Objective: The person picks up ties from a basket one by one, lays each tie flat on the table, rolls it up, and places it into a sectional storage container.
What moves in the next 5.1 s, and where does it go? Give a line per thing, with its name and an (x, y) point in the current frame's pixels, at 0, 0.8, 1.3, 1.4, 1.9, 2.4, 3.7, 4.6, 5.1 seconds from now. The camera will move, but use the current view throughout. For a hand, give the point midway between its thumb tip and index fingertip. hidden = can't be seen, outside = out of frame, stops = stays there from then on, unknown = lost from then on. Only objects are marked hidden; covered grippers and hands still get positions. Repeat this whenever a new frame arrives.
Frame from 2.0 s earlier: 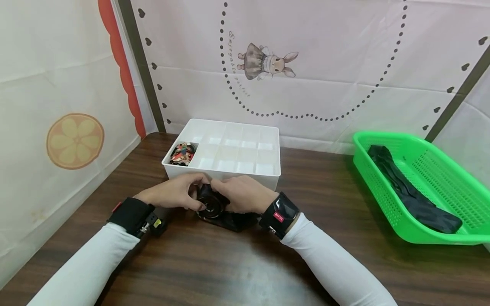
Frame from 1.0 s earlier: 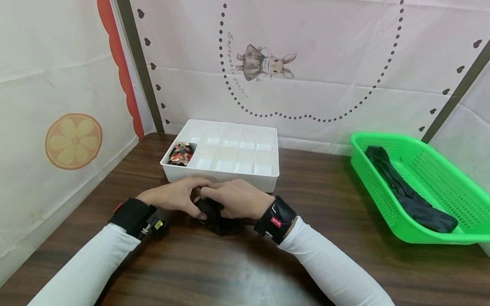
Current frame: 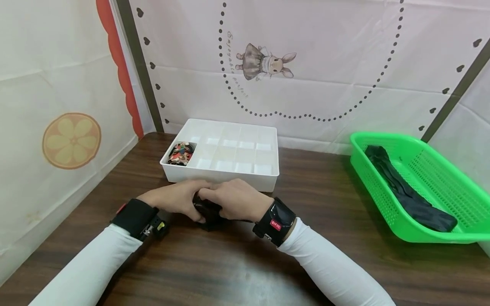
dark maroon patterned tie: (207, 209) (208, 207) (204, 204) (206, 205) (207, 210) (211, 210) (210, 198) (208, 150) (203, 150)
left hand: (203, 210) (203, 205) (202, 207) (202, 210) (202, 208) (203, 208) (201, 193) (200, 150) (192, 153)
right hand: (205, 204) (208, 204) (205, 203) (204, 204) (209, 205) (207, 206) (210, 194) (220, 150) (228, 143)

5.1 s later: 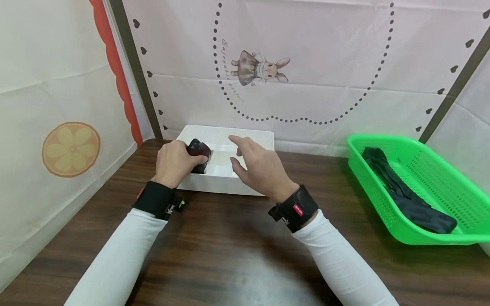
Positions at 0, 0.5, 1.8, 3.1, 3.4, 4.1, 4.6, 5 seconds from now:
dark maroon patterned tie: (199, 155) (203, 157) (209, 163) (204, 161) stops
dark grey-green patterned tie: (403, 195) (403, 195) (403, 195) (403, 195) (398, 182) (381, 145) (291, 203) (238, 209)
left hand: (188, 158) (194, 163) (198, 161) (243, 216) (242, 216) (243, 214) (242, 173) (216, 156)
right hand: (222, 148) (221, 152) (221, 154) (373, 151) unknown

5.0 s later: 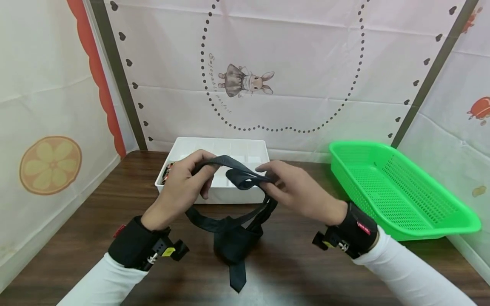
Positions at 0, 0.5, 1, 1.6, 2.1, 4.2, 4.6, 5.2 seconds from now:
dark grey-green patterned tie: (239, 219) (219, 227) (228, 218) (240, 212) (239, 240) (252, 238) (253, 238) (266, 240)
left hand: (209, 166) (176, 155) (111, 125) (121, 140) (143, 180) (127, 211) (118, 212) (131, 214)
right hand: (249, 180) (218, 214) (246, 213) (292, 206) (306, 243) (361, 245) (366, 249) (389, 255)

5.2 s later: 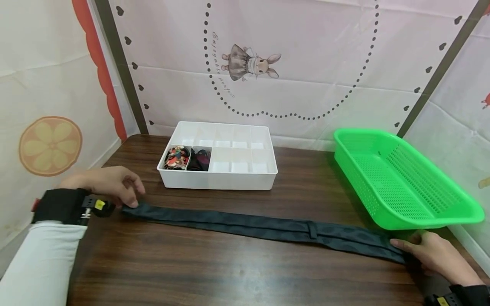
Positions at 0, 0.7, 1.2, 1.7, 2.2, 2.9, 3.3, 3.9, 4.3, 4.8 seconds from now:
dark grey-green patterned tie: (268, 228) (263, 229) (292, 233) (296, 235) (300, 236) (305, 239) (308, 239) (303, 234) stops
left hand: (133, 199) (131, 204) (134, 205) (139, 207) (148, 208) (149, 216) (152, 213) (152, 208) (149, 205) (151, 200)
right hand: (389, 245) (221, 217) (149, 208) (146, 200) (151, 203) (154, 209) (153, 208) (166, 208) stops

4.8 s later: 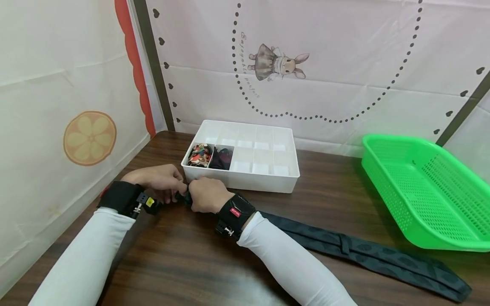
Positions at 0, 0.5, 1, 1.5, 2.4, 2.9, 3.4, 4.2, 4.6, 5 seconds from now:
left hand: (175, 194) (175, 198) (176, 200) (178, 198) (182, 205) stops
right hand: (188, 203) (179, 186) (182, 194) (183, 195) (184, 204) (186, 201) (190, 204) (185, 200) (189, 202) (190, 202)

